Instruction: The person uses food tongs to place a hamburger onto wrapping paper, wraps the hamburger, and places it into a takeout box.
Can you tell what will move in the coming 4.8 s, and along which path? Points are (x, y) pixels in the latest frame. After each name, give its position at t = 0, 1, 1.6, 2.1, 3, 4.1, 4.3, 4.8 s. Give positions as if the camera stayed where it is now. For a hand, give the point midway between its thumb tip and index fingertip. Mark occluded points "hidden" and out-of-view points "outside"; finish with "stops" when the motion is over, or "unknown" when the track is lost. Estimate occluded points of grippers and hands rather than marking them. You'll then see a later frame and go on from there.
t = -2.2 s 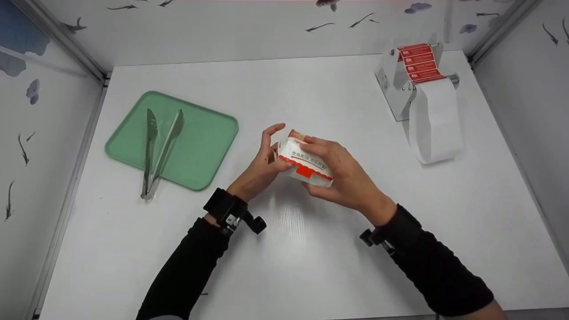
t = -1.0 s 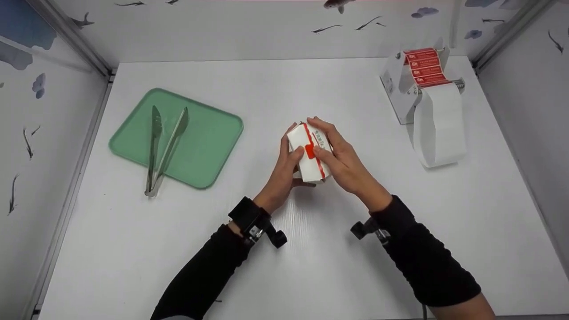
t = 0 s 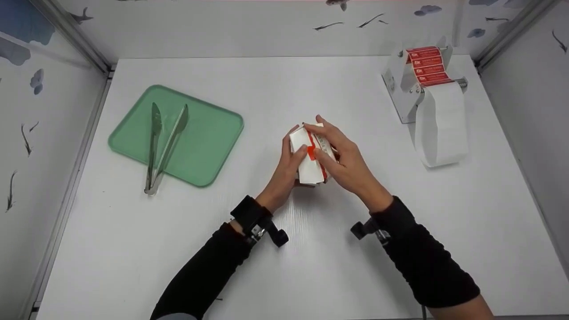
left hand: (306, 136) (303, 138) (302, 138) (303, 138) (302, 139) (297, 139) (293, 137) (293, 142)
right hand: (314, 139) (314, 142) (316, 140) (313, 142) (316, 144) (315, 149) (310, 152) (306, 161)

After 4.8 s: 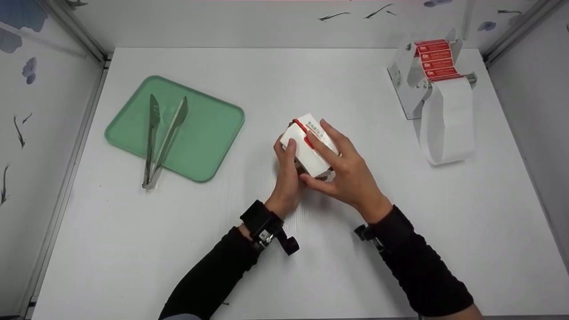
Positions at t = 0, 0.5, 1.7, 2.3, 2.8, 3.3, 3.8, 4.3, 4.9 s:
white and red burger box: (309, 146) (312, 146) (321, 161) (324, 160) (321, 158) (321, 158) (322, 153) (320, 153) (327, 155)
left hand: (295, 137) (299, 139) (317, 148) (321, 148) (319, 147) (312, 145) (308, 138) (304, 135) (314, 141)
right hand: (309, 157) (314, 157) (338, 152) (345, 153) (343, 147) (349, 145) (348, 142) (342, 140) (347, 141)

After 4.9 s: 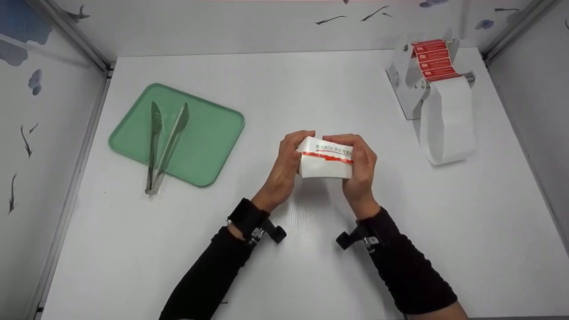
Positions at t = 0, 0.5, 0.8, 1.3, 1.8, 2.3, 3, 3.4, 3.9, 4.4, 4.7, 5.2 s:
white and red burger box: (325, 157) (322, 159) (323, 159) (320, 160) (322, 158) (318, 150) (321, 137) (320, 135) (326, 136) stops
left hand: (312, 143) (308, 146) (310, 148) (309, 148) (314, 144) (310, 141) (304, 132) (308, 135) (309, 137) (311, 139) (308, 142) (311, 152)
right hand: (345, 143) (340, 145) (334, 149) (326, 153) (334, 149) (330, 140) (334, 137) (333, 136) (343, 134) (342, 134) (338, 138) (339, 140)

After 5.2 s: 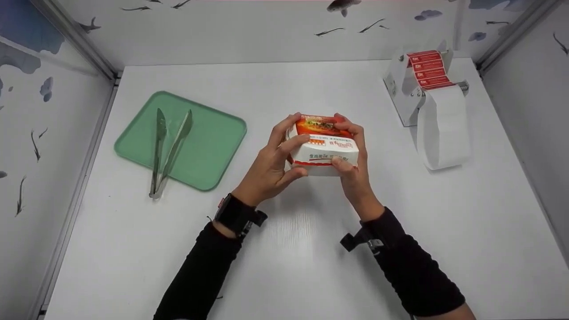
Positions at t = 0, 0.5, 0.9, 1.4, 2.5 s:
white and red burger box: (323, 144) (318, 143) (312, 135) (322, 130) hidden
left hand: (311, 155) (307, 144) (307, 138) (298, 132) unknown
right hand: (338, 145) (331, 144) (338, 125) (344, 126) unknown

